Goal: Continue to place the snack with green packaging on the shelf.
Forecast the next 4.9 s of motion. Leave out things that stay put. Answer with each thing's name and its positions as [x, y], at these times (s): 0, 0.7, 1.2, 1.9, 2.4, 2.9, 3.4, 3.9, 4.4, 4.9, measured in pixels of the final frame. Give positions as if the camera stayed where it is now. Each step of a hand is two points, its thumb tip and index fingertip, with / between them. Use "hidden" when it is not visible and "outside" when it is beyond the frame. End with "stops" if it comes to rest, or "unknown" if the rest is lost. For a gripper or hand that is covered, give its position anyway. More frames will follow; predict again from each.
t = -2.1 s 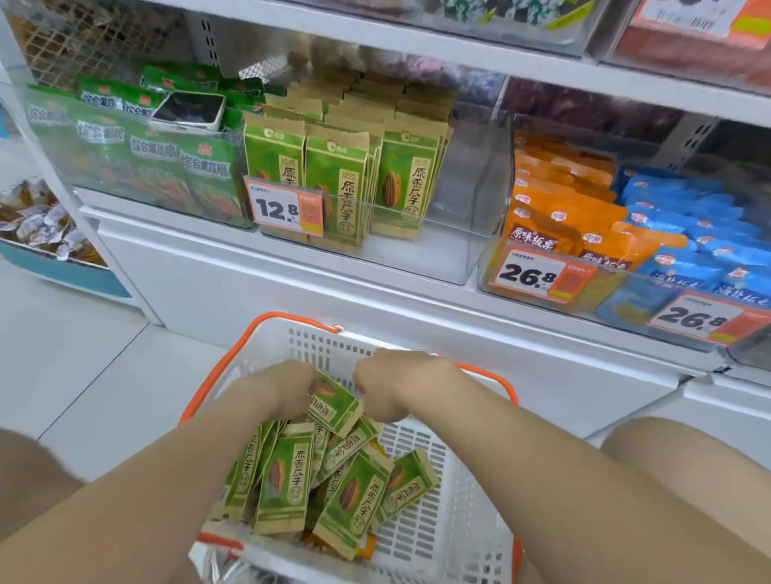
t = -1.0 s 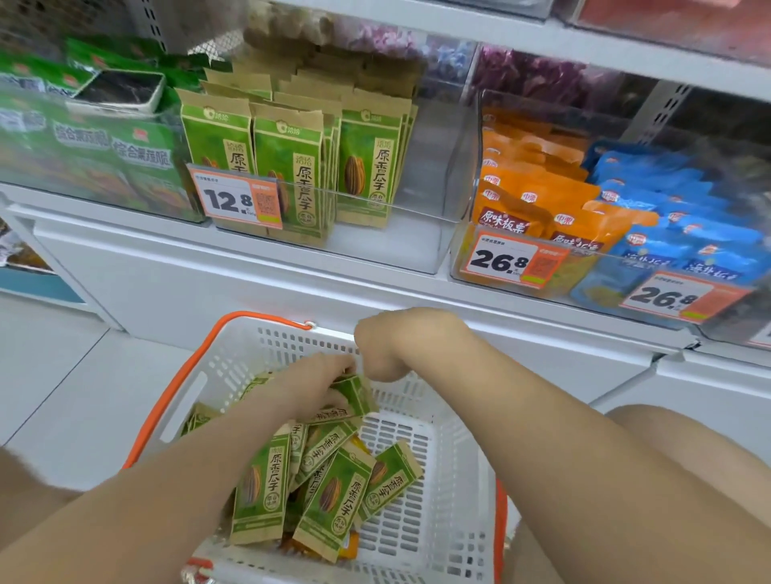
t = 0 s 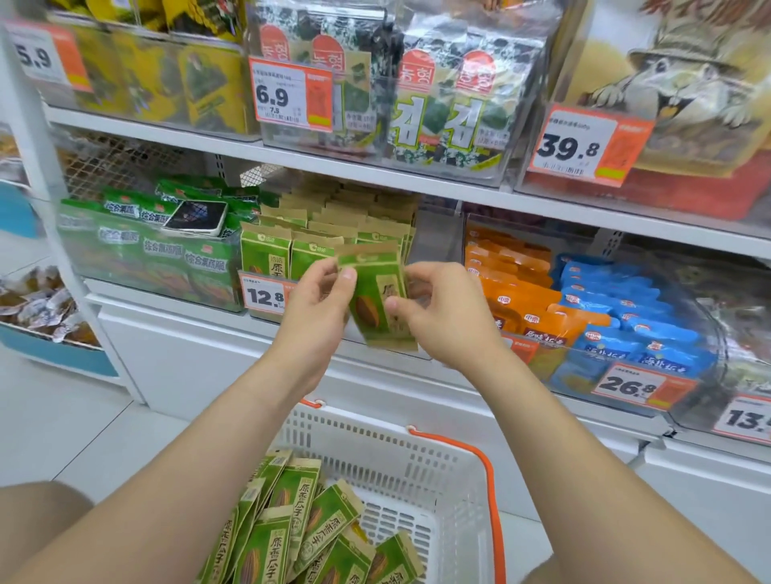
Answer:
green sunflower seed packet: [379, 297] [376, 275] [375, 282] [376, 285] [376, 285] [376, 285] [376, 285] hidden hidden hidden
green sunflower seed packet: hidden hidden hidden hidden hidden [367, 494] [379, 368] [386, 267] [369, 291] [370, 285]
left hand: [345, 272]/[357, 270] [326, 319]/[340, 284] [317, 322]/[331, 298] [267, 513]/[292, 526] [269, 538]/[287, 521] [354, 473]/[352, 466] [355, 298]/[347, 317] [375, 257]/[379, 258] [322, 290]/[332, 246] [329, 288]/[334, 280]
right hand: [387, 296]/[387, 285] [386, 276]/[395, 283] [394, 279]/[402, 289] [336, 474]/[330, 472] [325, 470]/[332, 476] [371, 468]/[373, 439] [361, 366]/[370, 346] [387, 268]/[403, 245] [380, 287]/[379, 270] [379, 285]/[388, 284]

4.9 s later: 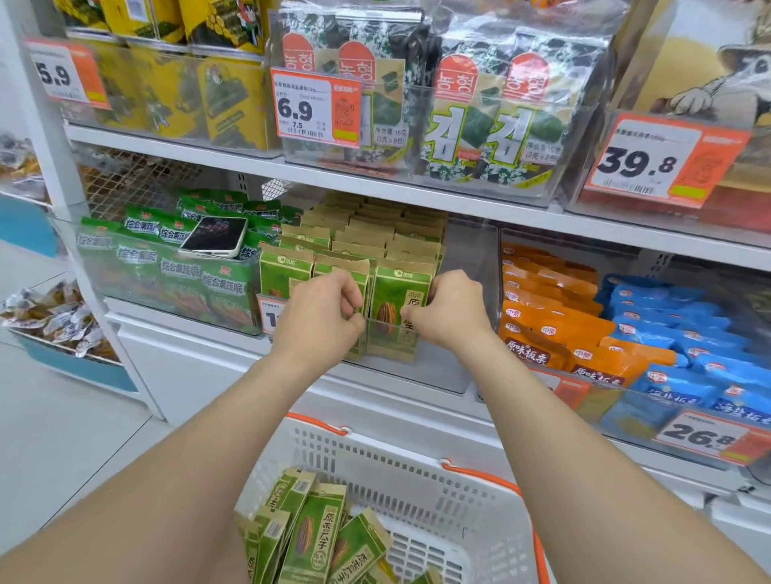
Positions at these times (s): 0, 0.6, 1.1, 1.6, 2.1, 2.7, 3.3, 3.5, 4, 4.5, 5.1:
green sunflower seed packet: hidden hidden hidden hidden hidden [368, 536] [411, 378] [397, 341] [429, 278] [400, 320] [394, 308]
left hand: [353, 315]/[359, 307] [354, 331]/[343, 343] [326, 430]/[321, 423] [223, 554]/[255, 538] [240, 552]/[250, 550] [349, 493]/[353, 496] [387, 339]/[394, 347] [374, 313]/[377, 318] [345, 289]/[349, 279] [337, 337]/[353, 298] [333, 390]/[344, 382]
right hand: [407, 311]/[417, 309] [392, 307]/[434, 290] [379, 404]/[366, 390] [334, 534]/[325, 541] [333, 538]/[330, 550] [376, 535]/[374, 485] [384, 361]/[415, 333] [405, 350]/[406, 323] [442, 303]/[453, 259] [423, 307]/[429, 314] [387, 360]/[379, 348]

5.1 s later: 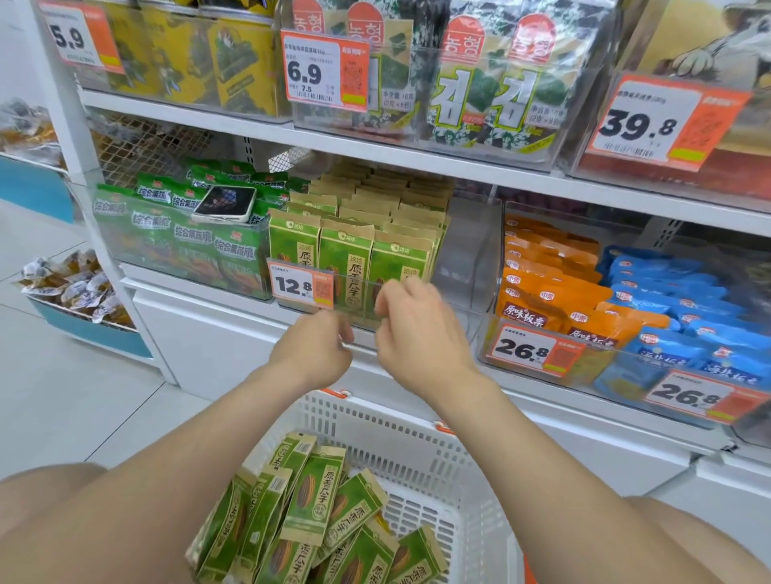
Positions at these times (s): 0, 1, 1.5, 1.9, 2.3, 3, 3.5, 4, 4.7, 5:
green sunflower seed packet: hidden hidden hidden [355, 489] [373, 401] [419, 324] [427, 331] [458, 262] [394, 282] [390, 286]
left hand: [339, 349]/[350, 342] [274, 504]/[287, 498] [290, 488]/[288, 489] [342, 435]/[350, 448] [354, 361]/[365, 375] [395, 297]/[420, 326] [428, 302]/[419, 331] [382, 307]/[395, 287] [359, 284]/[367, 266] [374, 266]/[382, 242]
right hand: [391, 318]/[384, 307] [359, 461]/[346, 457] [360, 461]/[346, 460] [380, 439]/[389, 445] [363, 471]/[380, 378] [436, 302]/[438, 299] [430, 332]/[436, 310] [475, 264]/[475, 232] [400, 272]/[403, 248] [408, 278]/[388, 247]

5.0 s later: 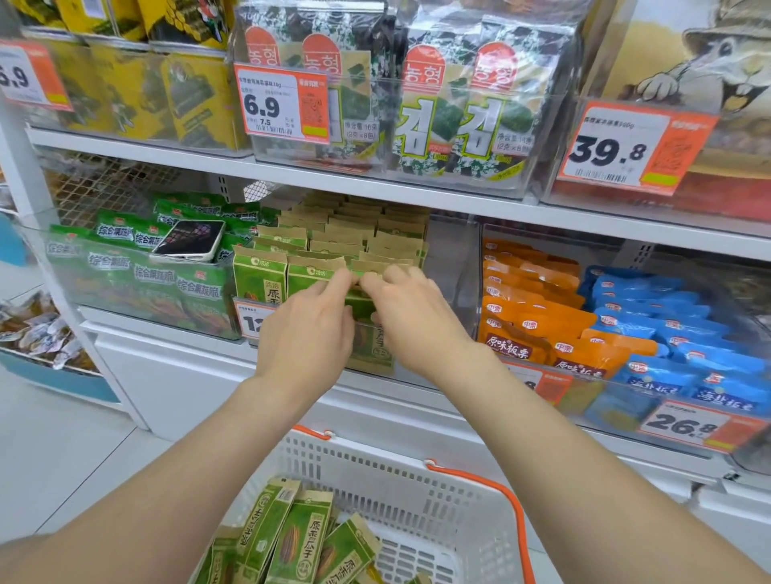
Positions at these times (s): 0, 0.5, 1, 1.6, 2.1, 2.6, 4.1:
green sunflower seed packet: [369, 318] [379, 318] [384, 312] [374, 309] stops
green sunflower seed packet: outside outside outside outside outside outside [466, 428]
left hand: [345, 304]/[353, 278] [356, 315]/[362, 242] [406, 316]/[352, 247] [345, 359]/[337, 352] [342, 533]/[340, 536] outside [450, 355]/[451, 351]
right hand: [384, 313]/[361, 282] [367, 330]/[393, 298] [413, 241]/[373, 261] [382, 333]/[370, 319] [398, 540]/[392, 544] [403, 544]/[385, 533] [453, 390]/[469, 372]

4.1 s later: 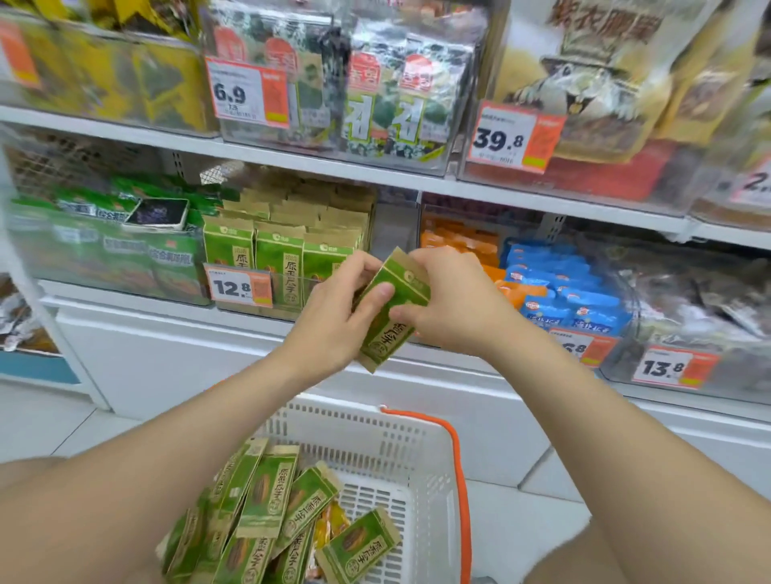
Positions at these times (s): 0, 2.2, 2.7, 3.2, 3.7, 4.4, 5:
green sunflower seed packet: [390, 309] [389, 224] stops
green sunflower seed packet: [269, 491] [269, 491] [269, 491] [269, 491] [269, 492] [282, 480] [334, 372]
left hand: [387, 286]/[388, 285] [356, 264]/[347, 232] [335, 264]/[329, 255] [257, 445]/[246, 438] [260, 411]/[264, 411] [250, 400]/[263, 397] [330, 365]/[325, 355]
right hand: [390, 312]/[401, 298] [383, 268]/[394, 232] [385, 275]/[383, 272] [329, 432]/[325, 436] [287, 480]/[273, 462] [284, 464]/[282, 453] [349, 353]/[352, 308]

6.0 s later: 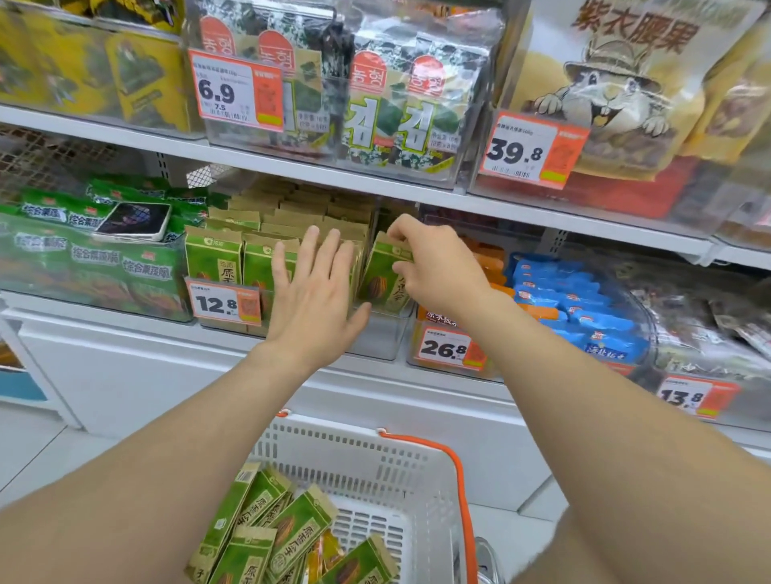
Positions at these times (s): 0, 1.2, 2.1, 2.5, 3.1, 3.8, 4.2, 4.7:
green sunflower seed packet: [388, 275] [388, 250] [375, 302] [375, 302] [375, 302] [375, 302] [375, 302] hidden
green sunflower seed packet: [300, 526] [300, 526] [300, 526] [300, 526] [287, 536] [287, 471] [332, 411] [369, 284]
left hand: [367, 304]/[344, 245] [365, 299]/[336, 234] [318, 374]/[308, 363] [292, 461]/[286, 446] [294, 442]/[290, 433] [278, 454]/[267, 425] [323, 385]/[314, 382] [377, 292]/[368, 267]
right hand: [398, 264]/[392, 241] [377, 294]/[396, 270] [358, 399]/[358, 398] [339, 486]/[330, 484] [308, 520]/[307, 472] [317, 433]/[296, 433] [329, 378]/[329, 350] [384, 256]/[372, 243]

